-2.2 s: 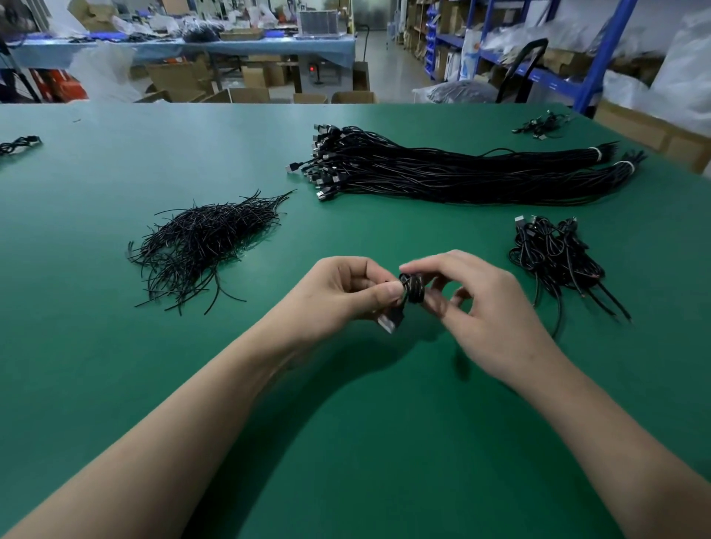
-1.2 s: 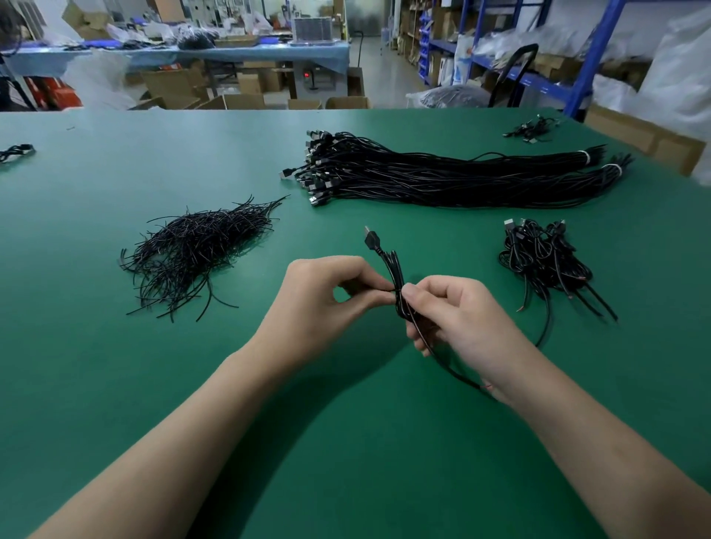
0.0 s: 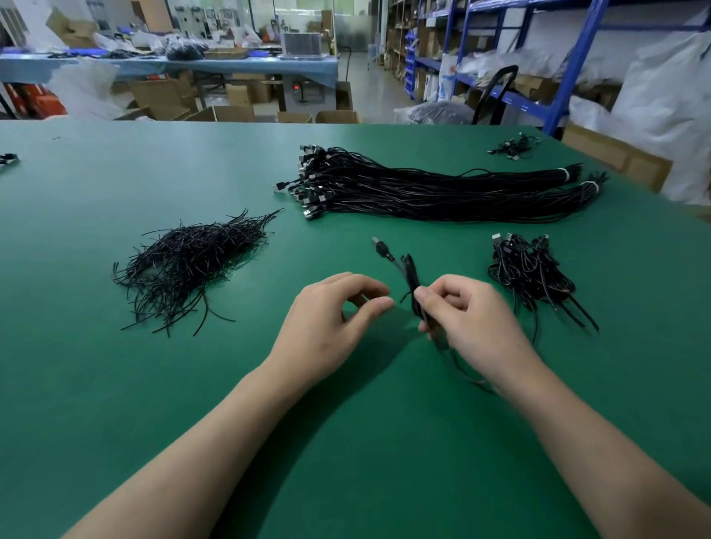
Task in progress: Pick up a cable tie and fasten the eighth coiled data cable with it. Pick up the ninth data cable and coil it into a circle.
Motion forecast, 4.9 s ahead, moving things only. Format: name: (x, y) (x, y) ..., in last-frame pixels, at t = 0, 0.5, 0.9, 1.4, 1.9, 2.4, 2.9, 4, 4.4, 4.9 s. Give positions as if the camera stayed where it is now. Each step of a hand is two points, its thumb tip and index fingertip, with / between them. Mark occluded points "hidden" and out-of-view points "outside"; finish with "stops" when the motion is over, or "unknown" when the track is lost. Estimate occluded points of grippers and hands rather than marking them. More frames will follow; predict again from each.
black USB data cable: (417, 296) (541, 265) (532, 263) stops
black USB data cable: hidden hidden hidden hidden (348, 212) (408, 217) (417, 241) (361, 260) (396, 247) (366, 291)
left hand: (387, 299)/(387, 297) (392, 308)/(395, 309) (384, 301)/(387, 302) (336, 235)/(324, 222) (326, 211)/(323, 218) (358, 228)/(368, 243) (374, 266)/(377, 286) (241, 308)/(241, 332) (390, 277)/(360, 277) (326, 321)/(298, 326)
right hand: (418, 289)/(423, 313) (539, 249)/(561, 271) (430, 252)/(433, 252) (381, 272)/(377, 278) (378, 269)/(379, 273) (398, 248)/(385, 266) (427, 226)/(415, 243) (445, 188)/(431, 187) (447, 183)/(439, 192) (449, 188)/(441, 192)

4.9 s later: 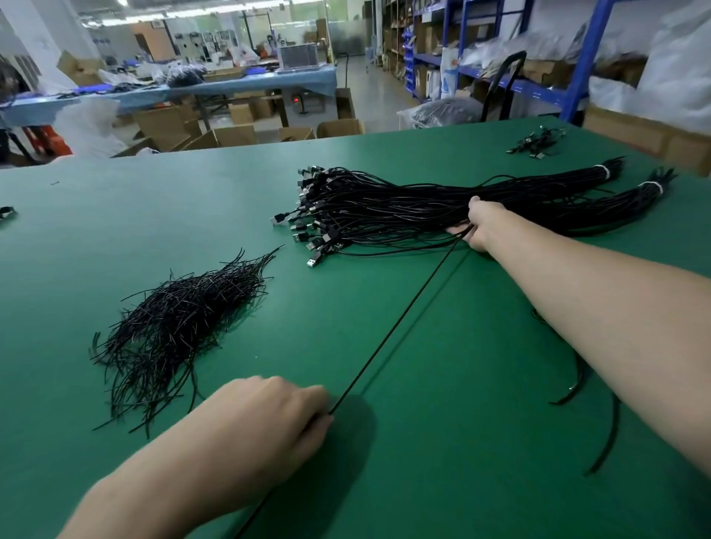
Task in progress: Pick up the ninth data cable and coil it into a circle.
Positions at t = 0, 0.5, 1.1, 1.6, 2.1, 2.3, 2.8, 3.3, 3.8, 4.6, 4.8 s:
black USB data cable: (383, 342) (370, 325) (269, 312) (332, 277) (399, 192) (400, 239) (392, 246) (388, 247) (383, 327) (446, 403) (464, 416)
left hand: (336, 409)/(302, 415) (368, 336)/(337, 345) (260, 325)/(234, 343) (346, 150)/(346, 198) (391, 205)/(418, 246) (447, 394)/(453, 421) (434, 429)/(411, 409) (376, 344)/(371, 303) (458, 375)/(459, 370) (424, 373)/(395, 363) (421, 362)/(425, 368)
right hand: (470, 204)/(460, 209) (476, 205)/(465, 210) (478, 203)/(469, 213) (387, 232)/(354, 277) (429, 325)/(389, 358) (484, 302)/(441, 320) (464, 322)/(422, 339) (429, 343)/(407, 377) (523, 251)/(488, 268) (431, 342)/(421, 460) (446, 384)/(464, 480)

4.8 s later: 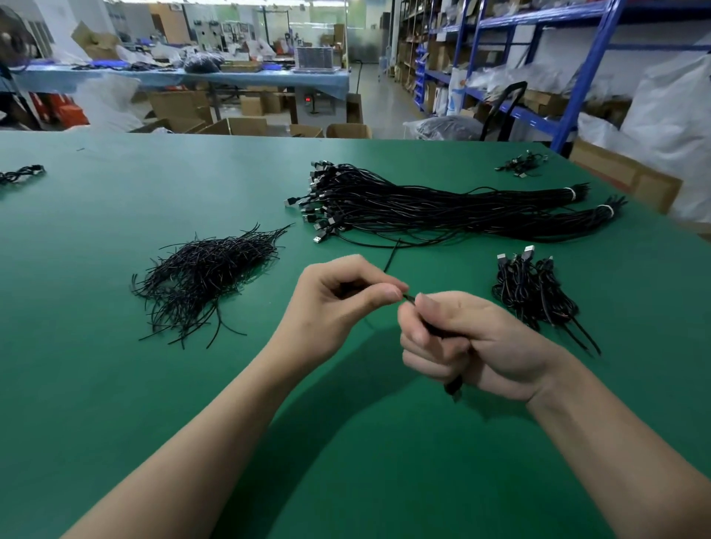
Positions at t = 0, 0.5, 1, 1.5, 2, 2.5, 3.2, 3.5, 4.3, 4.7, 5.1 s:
black USB data cable: (422, 317) (445, 296) (437, 344) (453, 308) (446, 323) (434, 349) (442, 370) (412, 349) (428, 347) (413, 337) (399, 353)
left hand: (399, 288)/(401, 293) (423, 323)/(423, 326) (422, 319)/(412, 313) (424, 334)/(419, 357) (430, 344)/(415, 345) (425, 329)/(418, 305) (418, 337)/(405, 338) (404, 325)/(387, 329) (411, 318)/(392, 322) (414, 332)/(398, 342) (409, 336)/(387, 369)
right hand: (413, 294)/(416, 340) (429, 235)/(413, 262) (418, 307)/(425, 369) (466, 259)/(439, 274) (428, 289)/(412, 315) (417, 302)/(409, 375) (414, 346)/(404, 377) (413, 339)/(414, 340) (423, 329)/(419, 369) (405, 341)/(426, 357) (390, 352)/(409, 353)

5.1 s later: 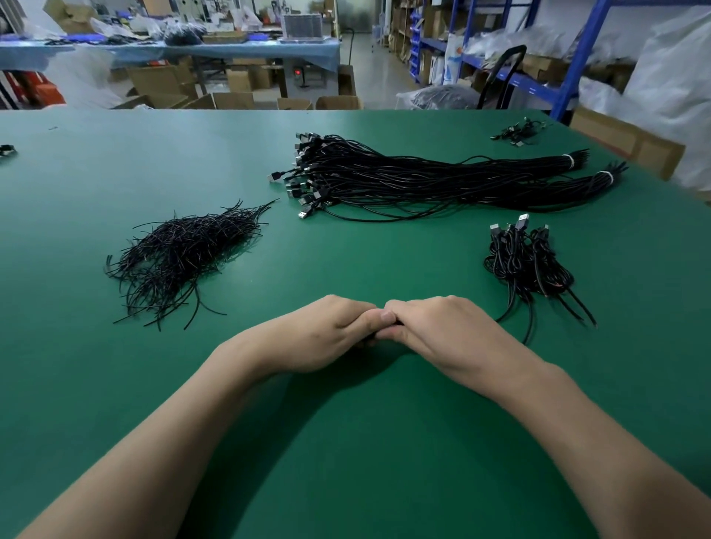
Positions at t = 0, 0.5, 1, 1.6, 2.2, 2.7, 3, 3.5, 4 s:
black USB data cable: (383, 328) (377, 270) (394, 289) (385, 310) (377, 311) (382, 303) (381, 307) (377, 300) (385, 311)
left hand: (393, 309)/(370, 345) (369, 258)/(364, 299) (391, 267)/(406, 323) (373, 259)/(380, 257) (351, 238)/(358, 250) (369, 254)/(378, 260) (358, 246)/(360, 261) (387, 274)/(388, 295) (384, 269)/(380, 294)
right hand: (374, 326)/(395, 328) (396, 286)/(381, 283) (399, 271)/(391, 297) (378, 298)/(375, 321) (372, 301)/(369, 327) (381, 298)/(382, 323) (379, 302)/(376, 325) (386, 300)/(376, 302) (382, 290)/(365, 325)

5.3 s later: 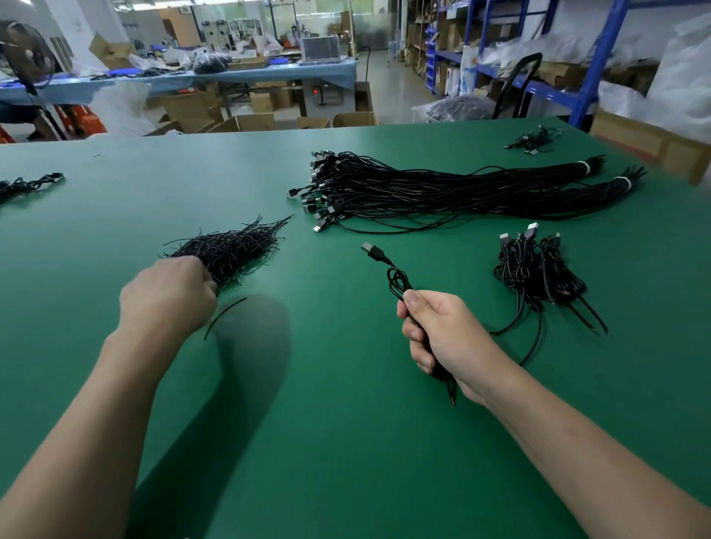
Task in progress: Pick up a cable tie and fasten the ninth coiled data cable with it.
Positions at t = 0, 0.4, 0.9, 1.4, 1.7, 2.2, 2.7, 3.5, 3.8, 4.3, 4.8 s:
black USB data cable: (413, 312) (413, 312) (410, 311) (398, 317) (396, 315) (393, 317) (386, 317) (415, 294) (411, 298) (398, 306) (400, 291)
black twist tie: hidden (424, 284) (417, 296) (394, 315) (393, 316) (387, 319) (385, 331) (406, 289) (406, 297) (395, 309) (398, 292)
left hand: (198, 284)/(203, 291) (405, 296)/(420, 288) (399, 306)/(418, 293) (399, 326)/(391, 305) (395, 321)/(385, 307) (397, 311)/(391, 306) (399, 318)/(385, 314) (393, 290)/(398, 288) (397, 297)/(391, 302) (393, 321)/(393, 313) (394, 297)/(396, 303)
right hand: (407, 293)/(402, 320) (412, 302)/(401, 321) (409, 312)/(401, 318) (397, 319)/(383, 331) (396, 321)/(386, 330) (388, 327)/(400, 334) (389, 319)/(403, 344) (415, 279)/(411, 304) (407, 283)/(407, 311) (398, 296)/(401, 324) (405, 283)/(402, 307)

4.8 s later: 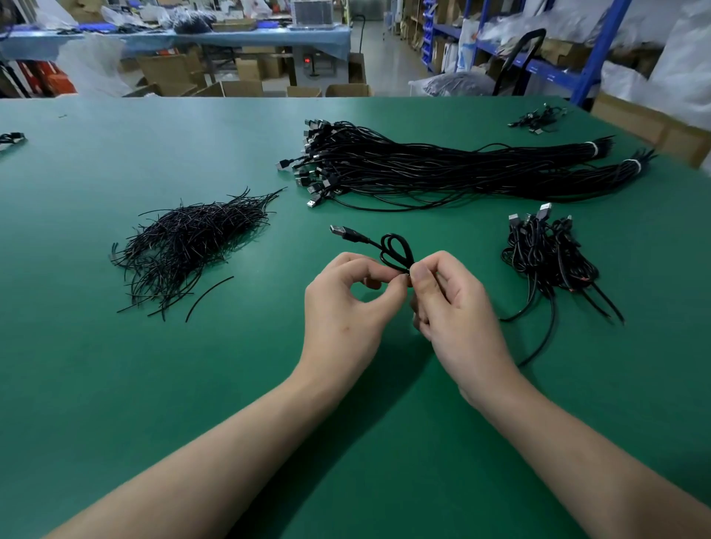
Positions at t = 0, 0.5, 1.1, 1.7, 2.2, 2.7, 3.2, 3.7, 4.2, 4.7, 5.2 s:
black USB data cable: (410, 272) (414, 268) (403, 278) (414, 278) (410, 294) (408, 292) (407, 299) (409, 290) (397, 280) (403, 286) (395, 288)
black twist tie: (408, 273) (411, 271) (400, 287) (409, 277) (402, 295) (401, 289) (400, 299) (403, 290) (393, 284) (394, 290) hidden
left hand: (402, 278)/(405, 286) (408, 277)/(416, 280) (399, 294)/(401, 299) (399, 282)/(395, 291) (397, 301)/(392, 318) (397, 288)/(387, 296) (392, 300)/(386, 308) (396, 285)/(387, 288) (391, 292)/(389, 302) (382, 291)/(386, 291) (410, 306)/(408, 310)
right hand: (415, 263)/(411, 290) (417, 262)/(413, 272) (406, 268)/(397, 277) (427, 261)/(409, 285) (415, 301)/(392, 281) (397, 281)/(398, 314) (424, 288)/(406, 257) (401, 282)/(402, 314) (412, 288)/(398, 282) (414, 284)/(401, 271) (406, 281)/(411, 294)

